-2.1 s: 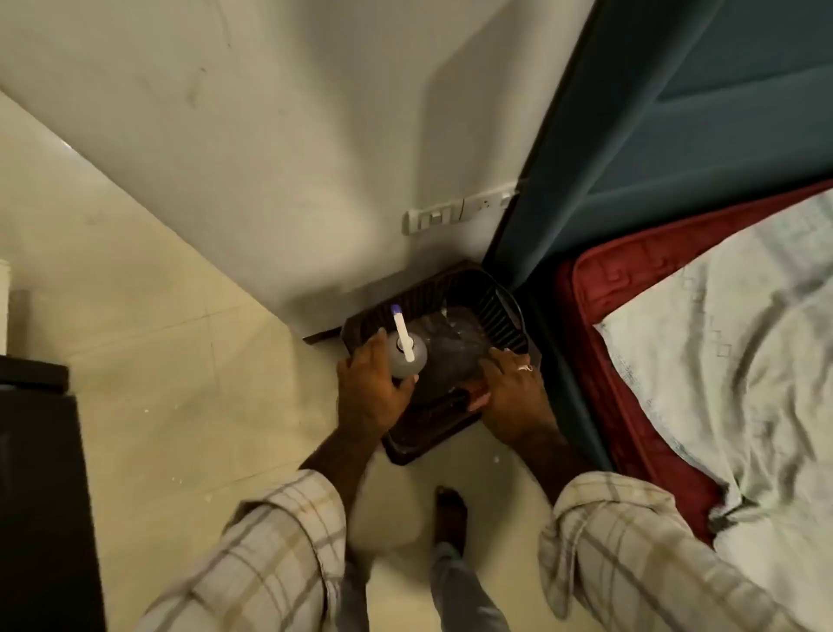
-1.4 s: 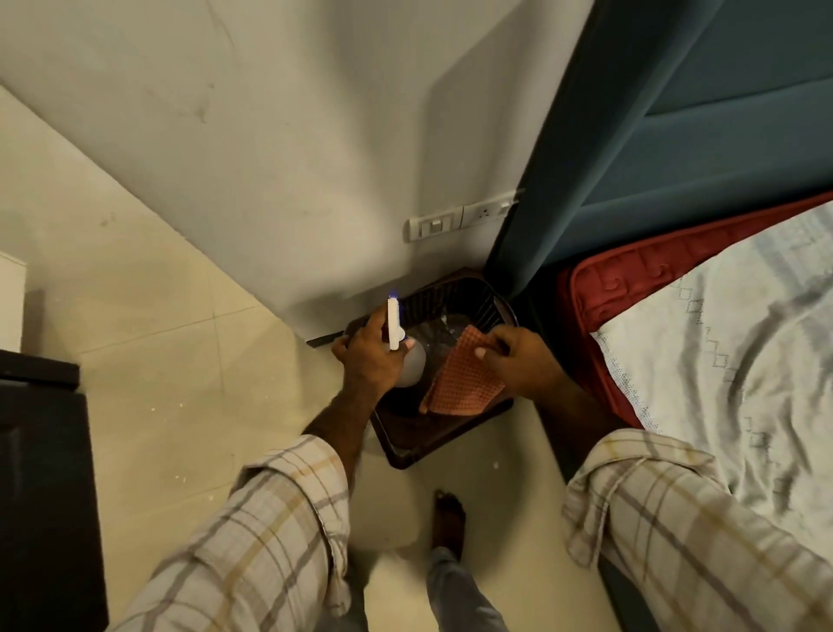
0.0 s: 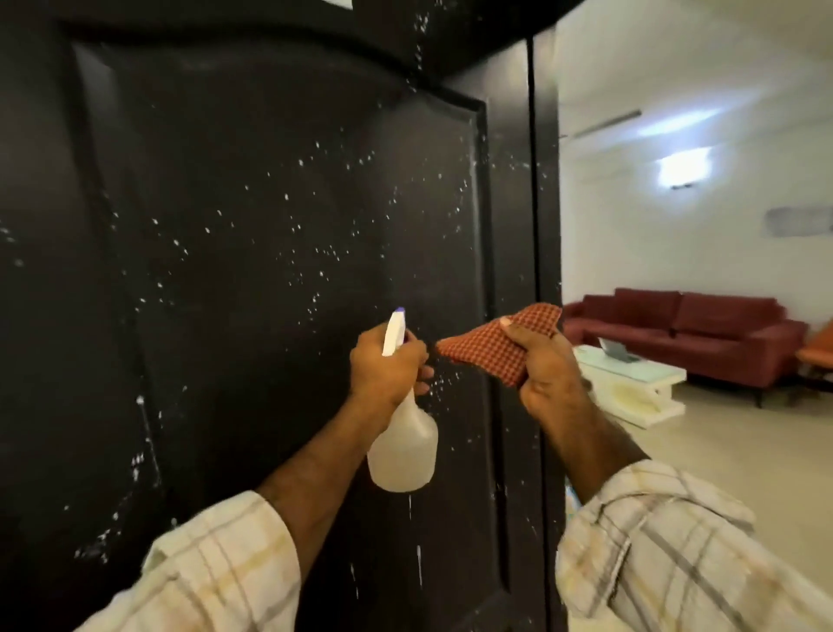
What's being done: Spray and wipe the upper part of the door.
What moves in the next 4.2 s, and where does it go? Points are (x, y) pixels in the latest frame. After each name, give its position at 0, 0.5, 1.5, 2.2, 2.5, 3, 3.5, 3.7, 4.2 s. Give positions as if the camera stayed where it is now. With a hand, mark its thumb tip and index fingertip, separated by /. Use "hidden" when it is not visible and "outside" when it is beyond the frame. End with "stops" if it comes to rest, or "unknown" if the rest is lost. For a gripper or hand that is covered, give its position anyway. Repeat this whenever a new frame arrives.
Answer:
white spray bottle with blue trigger: (404, 433) (430, 195) (391, 120) (402, 108) (403, 112) (386, 114) (364, 115) (359, 125) (319, 109)
red-orange checked cloth: (497, 347) (513, 136) (484, 83) (503, 54) (481, 10) (509, 9) (494, 22) outside (453, 9)
left hand: (420, 348)/(411, 338) (449, 120)/(446, 121) (427, 46)/(430, 57) (436, 29)/(439, 45) (434, 38)/(435, 50) (421, 30)/(411, 46) (404, 21)/(389, 38) (389, 37)/(389, 51) (351, 18)/(353, 36)
right hand: (498, 332)/(507, 325) (517, 109)/(532, 98) (471, 109)/(475, 67) (497, 67)/(500, 29) (470, 22)/outside (495, 15)/outside (482, 38)/outside (425, 17)/outside (436, 26)/outside

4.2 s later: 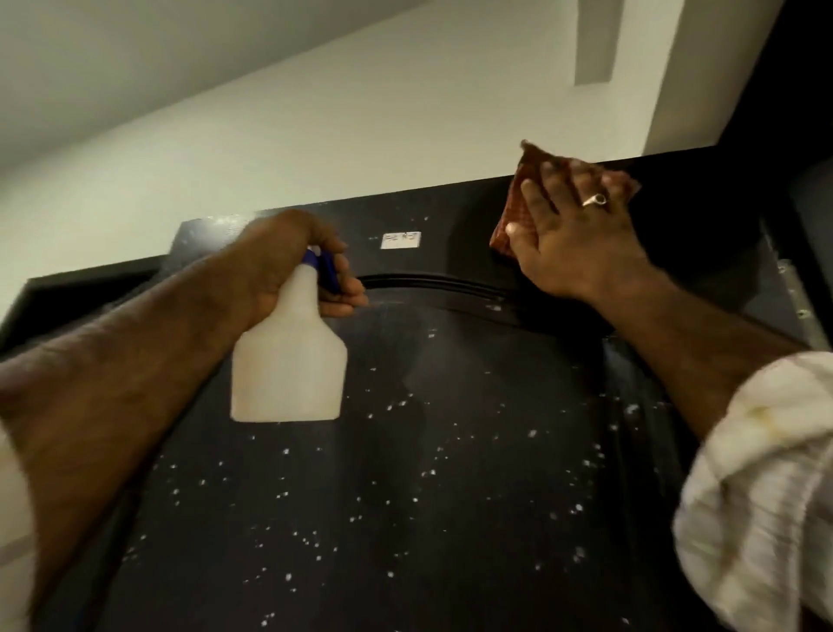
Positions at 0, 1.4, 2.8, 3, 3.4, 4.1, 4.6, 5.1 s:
white spray bottle with blue trigger: (290, 352) (158, 354) (68, 341) (72, 344) (71, 347) (66, 354) (46, 372) (20, 381)
red-orange checked cloth: (552, 198) (367, 240) (162, 298) (207, 271) (169, 247) (170, 251) (190, 286) (128, 372)
left hand: (342, 254)/(351, 269) (192, 279)/(205, 286) (96, 277)/(107, 281) (90, 279)/(106, 287) (86, 284)/(113, 286) (80, 290)/(106, 291) (70, 304)/(83, 310) (47, 311)/(62, 316)
right hand: (513, 225)/(532, 179) (337, 266)/(363, 221) (141, 321)/(159, 278) (178, 292)/(214, 251) (146, 266)/(162, 232) (144, 268)/(168, 234) (161, 304)/(201, 266) (108, 398)/(132, 352)

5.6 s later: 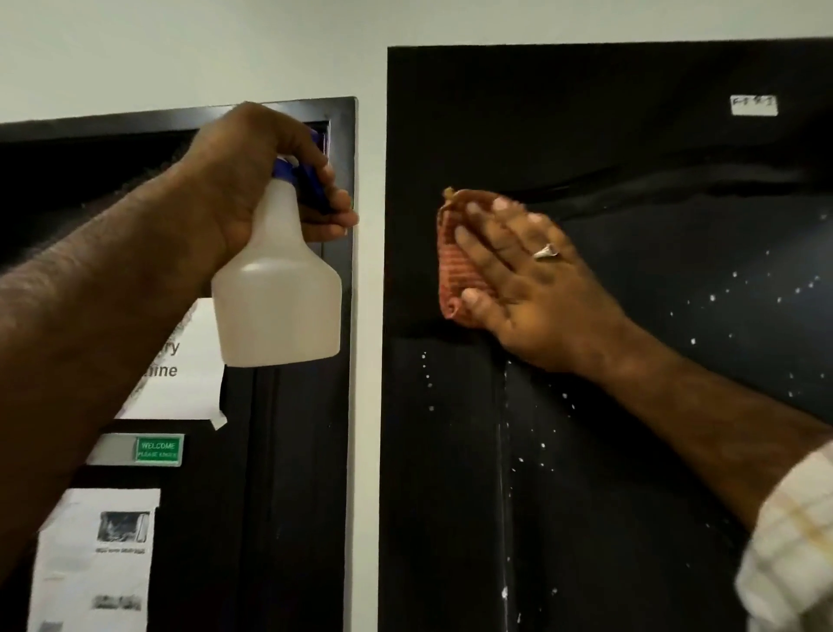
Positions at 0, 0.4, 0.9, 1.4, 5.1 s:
white spray bottle with blue trigger: (277, 284) (330, 306) (403, 306) (432, 316) hidden
red-orange checked cloth: (479, 253) (568, 208) (686, 185) (525, 235) outside
left hand: (323, 167)/(337, 177) (377, 192)/(389, 201) (450, 186)/(461, 193) (489, 182)/(491, 194) unknown
right hand: (471, 288)/(469, 225) (564, 232)/(580, 189) (678, 214)/(698, 176) (529, 265)/(511, 221) outside

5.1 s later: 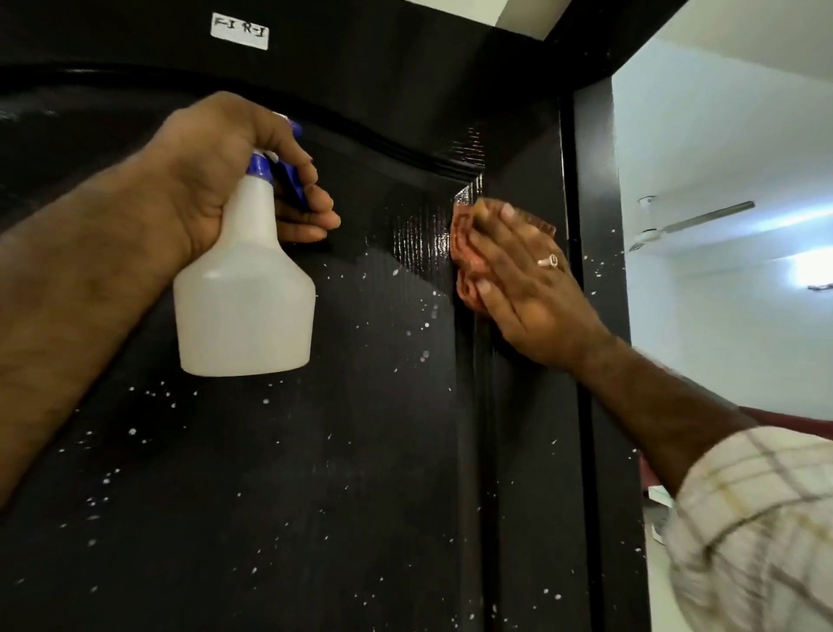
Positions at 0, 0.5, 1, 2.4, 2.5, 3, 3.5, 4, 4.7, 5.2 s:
white spray bottle with blue trigger: hidden hidden (176, 460) (323, 466) (310, 457) (320, 449) (243, 463) (112, 469) outside outside
red-orange checked cloth: (487, 250) (440, 200) (481, 289) (533, 341) (541, 281) (518, 377) (480, 338) (333, 242) (255, 216) (287, 276)
right hand: (481, 278)/(474, 223) (421, 224)/(434, 166) (473, 322)/(473, 260) (526, 372)/(532, 312) (531, 309)/(556, 257) (511, 412)/(513, 350) (463, 378)/(477, 316) (293, 286)/(326, 212) (202, 263)/(239, 183) (246, 319)/(284, 242)

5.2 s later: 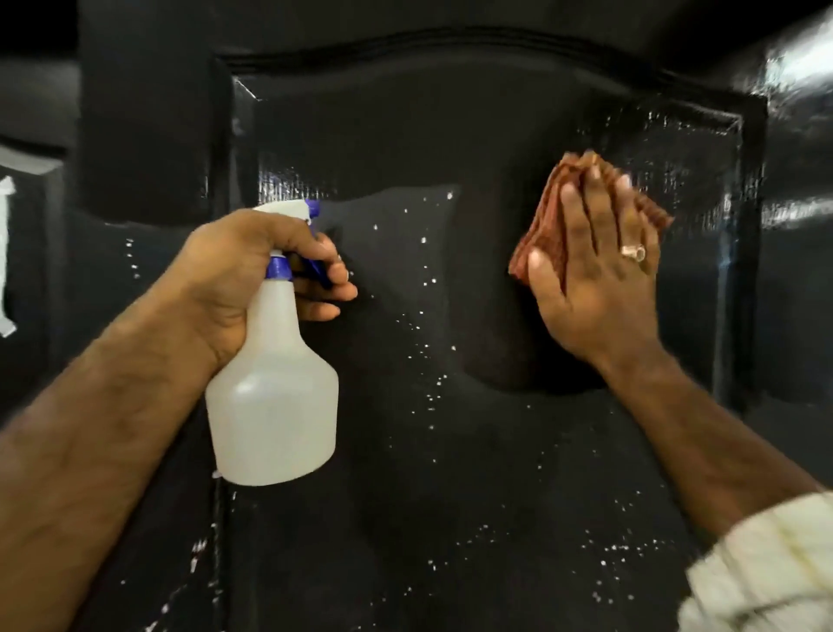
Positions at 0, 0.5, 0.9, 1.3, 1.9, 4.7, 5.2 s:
white spray bottle with blue trigger: (273, 382) (188, 366) (147, 378) (105, 412) (2, 393) hidden hidden
red-orange checked cloth: (583, 219) (426, 320) (397, 157) (389, 331) (269, 298) (502, 328) (643, 348)
left hand: (325, 253)/(335, 250) (232, 228)/(259, 238) (207, 243)/(216, 240) (168, 259)/(182, 256) (76, 248)/(92, 244) unknown
right hand: (539, 259)/(579, 186) (403, 372)/(408, 293) (349, 206)/(384, 129) (378, 382)/(367, 303) (236, 349)/(231, 273) (481, 358)/(504, 298) unknown

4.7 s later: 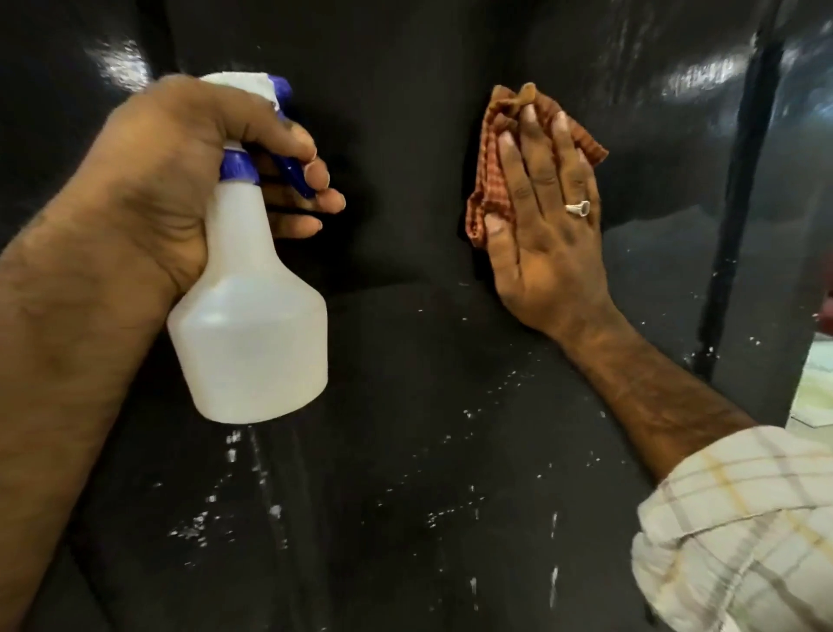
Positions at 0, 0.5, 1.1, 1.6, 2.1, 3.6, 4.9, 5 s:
white spray bottle with blue trigger: hidden hidden (704, 266) (741, 284) (724, 333) (692, 463) (693, 510) (686, 500)
red-orange checked cloth: (527, 162) (665, 175) (797, 188) (769, 228) (762, 259) (722, 310) (781, 283) (786, 247)

